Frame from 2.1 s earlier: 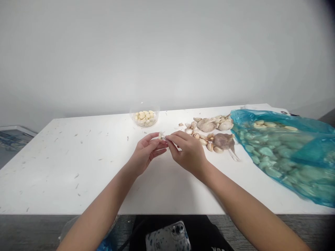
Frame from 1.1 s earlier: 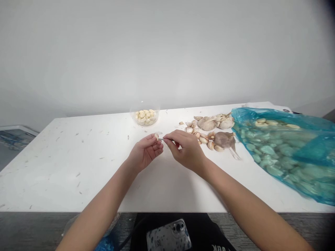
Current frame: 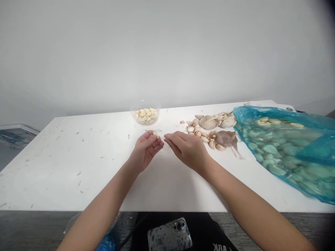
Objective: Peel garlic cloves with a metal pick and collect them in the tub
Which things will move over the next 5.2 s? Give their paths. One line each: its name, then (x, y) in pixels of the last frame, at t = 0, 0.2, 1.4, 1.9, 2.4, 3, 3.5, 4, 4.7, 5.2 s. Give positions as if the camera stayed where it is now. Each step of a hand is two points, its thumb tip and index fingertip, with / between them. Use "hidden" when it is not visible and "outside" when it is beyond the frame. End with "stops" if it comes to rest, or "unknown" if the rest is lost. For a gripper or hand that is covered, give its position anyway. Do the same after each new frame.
thin metal pick: (165, 139) (165, 140) (165, 136) (168, 133) (165, 137) (166, 137) (167, 137) (168, 134) (166, 136) (169, 134)
left hand: (157, 136)/(156, 137) (157, 136)/(154, 135) (158, 138)/(155, 135) (158, 139)/(155, 136) (158, 137)/(154, 133) (160, 141)/(159, 135) (161, 141)/(161, 136) (162, 141)/(160, 136) stops
right hand: (168, 140)/(169, 142) (168, 140)/(170, 142) (170, 137)/(172, 141) (172, 134)/(173, 137) (171, 139)/(172, 140) (171, 138)/(171, 139) (170, 137)/(172, 140) (172, 135)/(173, 137) stops

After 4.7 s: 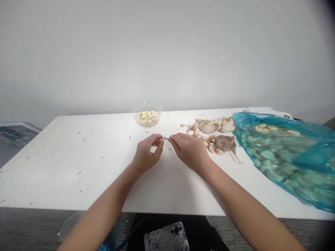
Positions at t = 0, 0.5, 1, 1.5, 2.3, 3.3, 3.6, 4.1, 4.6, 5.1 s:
right hand: (172, 139)/(173, 142) (173, 137)/(174, 140) (171, 138)/(172, 141) (171, 139)/(172, 142) (173, 137)/(174, 140) (173, 138)/(175, 141) (174, 138)/(176, 142) (172, 138)/(174, 140) (174, 140)/(173, 142) (179, 141)/(175, 144)

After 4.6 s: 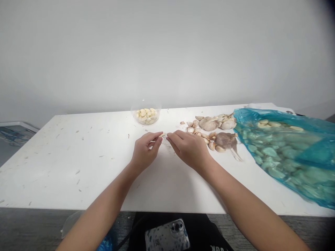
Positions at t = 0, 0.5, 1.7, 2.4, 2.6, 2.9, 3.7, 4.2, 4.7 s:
left hand: (161, 140)/(164, 134) (161, 140)/(164, 136) (161, 142)/(164, 140) (161, 143)/(163, 142) (162, 143)/(163, 141) (162, 143)/(163, 143) (163, 144)/(163, 145) (163, 143)/(164, 142) (159, 139)/(162, 135)
right hand: (173, 138)/(173, 140) (179, 139)/(175, 142) (181, 141)/(174, 143) (181, 142)/(175, 144) (178, 140)/(176, 142) (176, 141)/(174, 143) (180, 142)/(174, 145) (181, 141)/(175, 144) (182, 138)/(178, 141)

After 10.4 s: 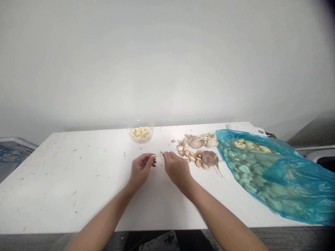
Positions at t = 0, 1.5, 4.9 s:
thin metal pick: (163, 153) (161, 154) (184, 169)

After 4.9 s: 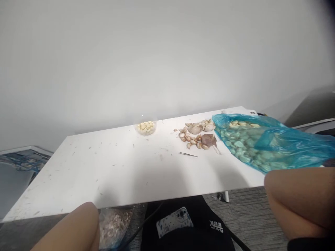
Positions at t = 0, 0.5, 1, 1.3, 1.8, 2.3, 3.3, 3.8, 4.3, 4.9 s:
thin metal pick: (187, 154) (187, 154) (183, 156) (180, 157) (179, 140) (170, 144) stops
small pinkish garlic clove: (175, 130) (175, 130) (175, 130) (175, 129) (164, 131) (162, 141) (162, 140) (162, 142) (165, 144) (165, 143)

